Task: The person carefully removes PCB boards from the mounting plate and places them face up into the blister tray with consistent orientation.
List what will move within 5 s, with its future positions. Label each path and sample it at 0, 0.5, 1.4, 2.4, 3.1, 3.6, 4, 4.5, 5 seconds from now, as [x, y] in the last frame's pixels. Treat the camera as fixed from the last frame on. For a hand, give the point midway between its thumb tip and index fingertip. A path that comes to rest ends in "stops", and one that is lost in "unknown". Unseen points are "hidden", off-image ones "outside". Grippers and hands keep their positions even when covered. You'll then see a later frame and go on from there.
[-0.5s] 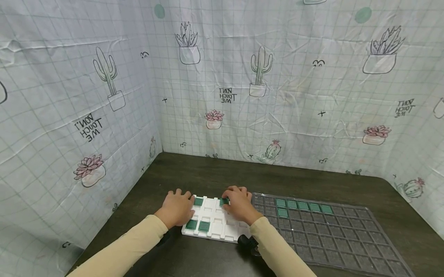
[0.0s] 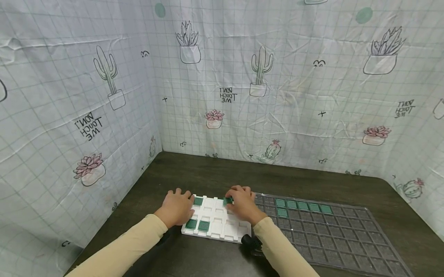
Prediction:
small green square PCB: [228, 201] [232, 202] [241, 201] [255, 203] [270, 205] [279, 206] [287, 209] [294, 211] [295, 212]
right hand: [228, 203] [233, 204] [242, 203] [257, 204] [270, 206] [280, 208] [288, 210] [295, 213] [295, 214]

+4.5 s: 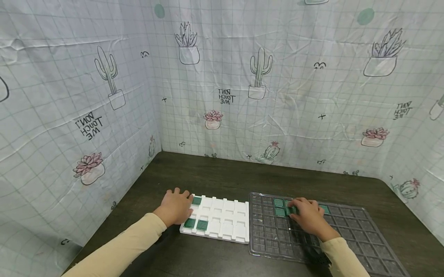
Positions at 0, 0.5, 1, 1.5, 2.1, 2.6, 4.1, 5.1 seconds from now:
right hand: [292, 212] [293, 213] [293, 213] [290, 212] [291, 213] [288, 212] [259, 208] [235, 213]

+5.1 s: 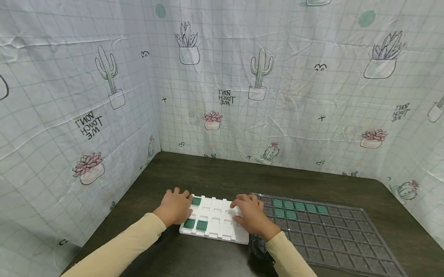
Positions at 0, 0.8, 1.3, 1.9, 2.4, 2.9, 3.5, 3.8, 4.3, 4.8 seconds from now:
small green square PCB: [202, 225] [202, 225] [202, 225] [202, 225] [201, 225] [203, 222] [211, 221] [214, 221] [220, 219] [226, 218]
right hand: [235, 214] [222, 219] [214, 222] [204, 226] [203, 227] [205, 224] [213, 223] [216, 223] [222, 222] [228, 221]

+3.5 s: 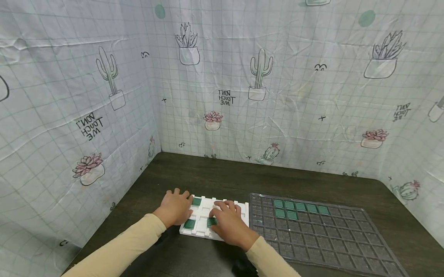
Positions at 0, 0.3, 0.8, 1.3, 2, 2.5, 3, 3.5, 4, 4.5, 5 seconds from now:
small green square PCB: [212, 222] [214, 221] [221, 219] [226, 218] [238, 217] [249, 215] [253, 214] [256, 215] [263, 215] [271, 215] [276, 215]
right hand: [214, 223] [216, 223] [223, 222] [228, 221] [240, 219] [250, 218] [254, 217] [257, 217] [265, 218] [274, 218] [278, 217]

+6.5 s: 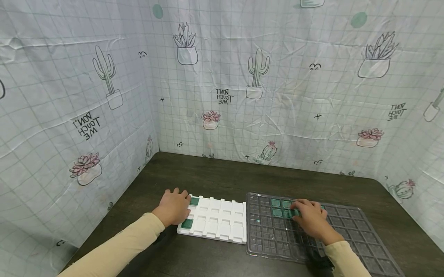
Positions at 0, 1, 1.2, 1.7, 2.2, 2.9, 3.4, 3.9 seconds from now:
right hand: [295, 214] [302, 215] [302, 215] [302, 215] [300, 214] [293, 214] [288, 213] [281, 212]

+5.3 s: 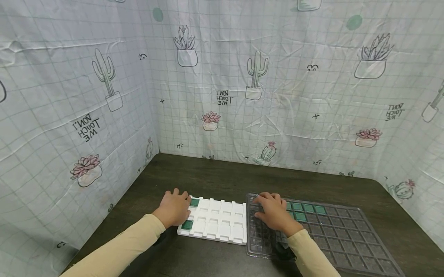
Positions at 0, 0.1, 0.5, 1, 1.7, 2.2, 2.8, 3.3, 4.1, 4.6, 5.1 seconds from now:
right hand: [258, 209] [256, 210] [251, 210] [245, 210] [239, 211] [235, 211] [230, 211] [224, 210] [219, 210] [214, 207] [208, 205]

